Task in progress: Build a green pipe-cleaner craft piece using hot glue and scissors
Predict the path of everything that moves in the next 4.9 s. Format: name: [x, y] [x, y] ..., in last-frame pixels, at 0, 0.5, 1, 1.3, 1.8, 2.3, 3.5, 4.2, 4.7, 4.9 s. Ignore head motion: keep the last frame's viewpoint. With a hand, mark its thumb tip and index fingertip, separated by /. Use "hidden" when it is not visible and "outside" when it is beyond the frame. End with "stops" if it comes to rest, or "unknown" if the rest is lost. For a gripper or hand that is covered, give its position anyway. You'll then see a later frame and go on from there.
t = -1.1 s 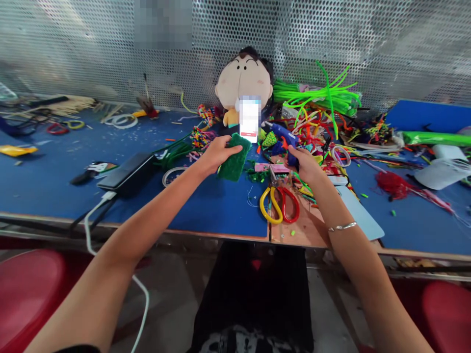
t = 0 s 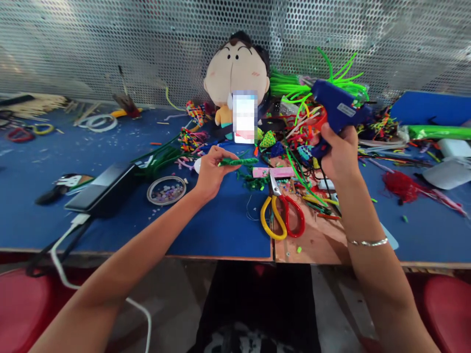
dark green woven pipe-cleaner panel: [238, 162] [240, 157] [241, 158] [241, 154] [245, 153] [247, 153] [247, 155] [265, 173] [265, 174] [255, 180]
blue hot glue gun: [338, 108] [331, 104] [294, 136] [298, 145] [296, 158] [298, 159] [292, 158] [300, 149] [309, 145] [324, 139]
left hand: [241, 165]/[235, 161] [239, 162]/[239, 156] [231, 166]/[242, 156] [240, 164]/[242, 160] [240, 166]/[243, 166] [241, 167]/[245, 168] [241, 166]/[245, 167] [255, 187]/[258, 169] [257, 187]/[257, 172] [244, 175]/[246, 176]
right hand: [317, 123]/[324, 124] [314, 121]/[324, 112] [284, 160]/[290, 149] [278, 164]/[283, 160] [274, 165]/[277, 163] [280, 163]/[283, 161] [276, 163]/[281, 169] [279, 160]/[286, 158] [290, 156]/[295, 152] [301, 152]/[307, 149]

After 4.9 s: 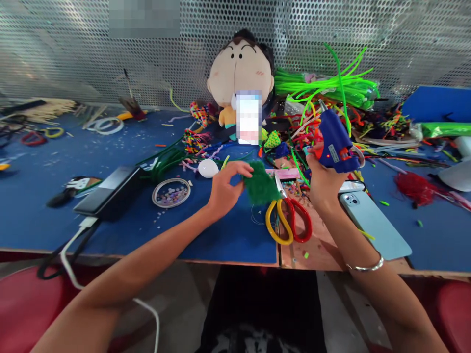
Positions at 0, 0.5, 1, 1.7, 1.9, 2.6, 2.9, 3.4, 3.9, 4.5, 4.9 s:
dark green woven pipe-cleaner panel: [261, 183] [252, 181] [248, 160] [248, 176] [247, 166] [246, 161] [246, 161] [243, 160] [237, 160] stops
blue hot glue gun: [335, 141] [328, 145] [317, 158] [286, 180] [281, 187] [278, 198] [278, 198] [279, 195] [278, 189] [281, 184] [284, 180]
left hand: [249, 178]/[251, 179] [235, 173]/[244, 181] [242, 168]/[236, 168] [247, 166]/[244, 169] [244, 165]/[241, 166] [239, 168]/[241, 167] [238, 167]/[241, 167] [236, 166]/[238, 163] [233, 164]/[236, 164] [230, 165]/[232, 163] [231, 164]/[231, 164]
right hand: [308, 154]/[315, 151] [304, 155]/[309, 154] [294, 161]/[297, 162] [278, 185]/[280, 182] [280, 187]/[279, 188] [275, 211]/[278, 197] [272, 222]/[281, 199] [274, 202]/[285, 198] [278, 188]/[291, 198] [286, 180]/[296, 195] [287, 178]/[294, 189]

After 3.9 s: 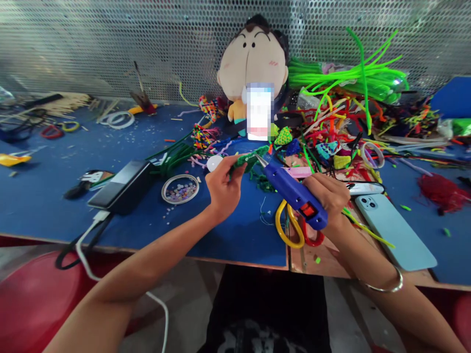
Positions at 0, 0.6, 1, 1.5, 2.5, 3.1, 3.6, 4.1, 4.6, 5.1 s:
blue hot glue gun: [293, 191] [299, 187] [302, 183] [298, 191] [299, 189] [302, 181] [296, 190] [296, 192] [295, 196] [292, 203]
left hand: [244, 163]/[247, 162] [241, 163]/[243, 161] [241, 163]/[242, 162] [241, 162]/[242, 161] [239, 162]/[242, 158] [239, 162]/[239, 156] [238, 161]/[240, 154] [239, 162]/[242, 154] stops
right hand: [293, 190]/[306, 201] [302, 182]/[312, 199] [303, 180]/[309, 192] [297, 189]/[295, 187] [301, 182]/[307, 196] [303, 181]/[301, 184] [297, 186]/[297, 190] [299, 185]/[300, 196] [293, 201]/[300, 199] [296, 190]/[300, 203]

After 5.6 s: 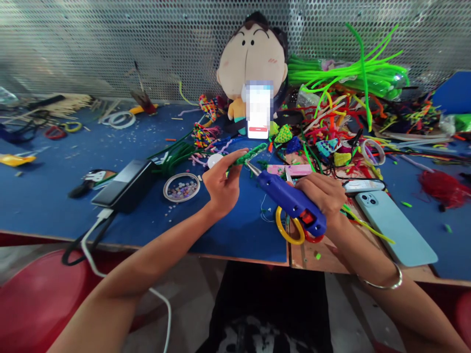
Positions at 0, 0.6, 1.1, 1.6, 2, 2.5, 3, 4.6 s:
dark green woven pipe-cleaner panel: [249, 156] [249, 155] [226, 146] [226, 145] [228, 146] [234, 147] [246, 146] [245, 149]
blue hot glue gun: [290, 201] [288, 201] [292, 161] [285, 164] stops
light blue smartphone: [396, 227] [396, 227] [396, 227] [396, 227] [391, 230] [406, 229] [87, 186] [119, 177]
left hand: [240, 161]/[246, 152] [240, 161]/[247, 153] [226, 142]/[220, 146] [225, 141]/[220, 144] [229, 143]/[226, 142] [233, 146]/[231, 145] [243, 153]/[242, 143] [242, 147]/[242, 148]
right hand: [289, 189]/[296, 200] [288, 195]/[297, 202] [296, 179]/[296, 164] [296, 175]/[283, 165] [355, 208]/[374, 199] [370, 222]/[399, 205] [58, 189]/[81, 150] [125, 186]/[107, 177]

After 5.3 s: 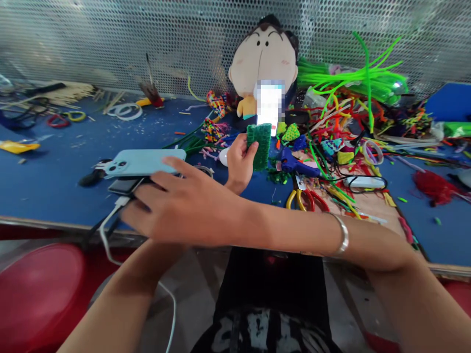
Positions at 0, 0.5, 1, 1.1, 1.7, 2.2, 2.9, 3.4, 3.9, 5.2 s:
dark green woven pipe-cleaner panel: [259, 146] [276, 162] [277, 160] [278, 167] [294, 172] [299, 192] [303, 209] stops
left hand: [261, 141]/[255, 141] [278, 152]/[269, 145] [277, 153]/[269, 144] [277, 155]/[267, 147] [291, 179]/[276, 164] [293, 173]/[287, 175] [297, 198]/[283, 197] [299, 205]/[281, 201] stops
right hand: [152, 185]/[143, 201] [299, 174]/[279, 164] [300, 177]/[275, 174] [298, 181]/[275, 178] [309, 183]/[303, 182] [314, 192]/[309, 194] [317, 204]/[303, 199] [307, 207]/[306, 205] [305, 206]/[306, 208] [301, 205]/[306, 207]

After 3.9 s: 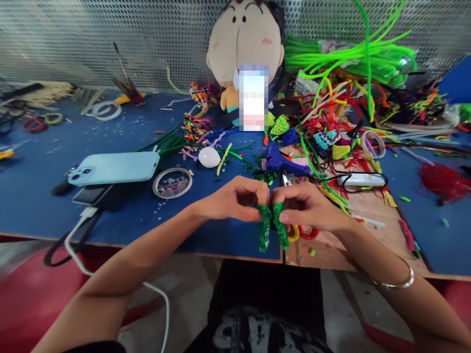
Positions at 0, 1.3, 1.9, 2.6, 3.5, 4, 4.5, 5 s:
dark green woven pipe-cleaner panel: [272, 227] [272, 224] [272, 224] [272, 216] [269, 206] stops
left hand: [270, 221]/[251, 213] [270, 220]/[254, 213] [269, 218]/[253, 212] [270, 214]/[253, 203] [270, 203]/[260, 182] [274, 205]/[262, 189] [278, 200]/[263, 190] [271, 200]/[260, 193]
right hand: [275, 221]/[282, 219] [271, 219]/[282, 217] [269, 220]/[279, 218] [268, 213]/[277, 211] [271, 202]/[269, 187] [270, 204]/[275, 190] [270, 203]/[282, 190] [269, 204]/[281, 194]

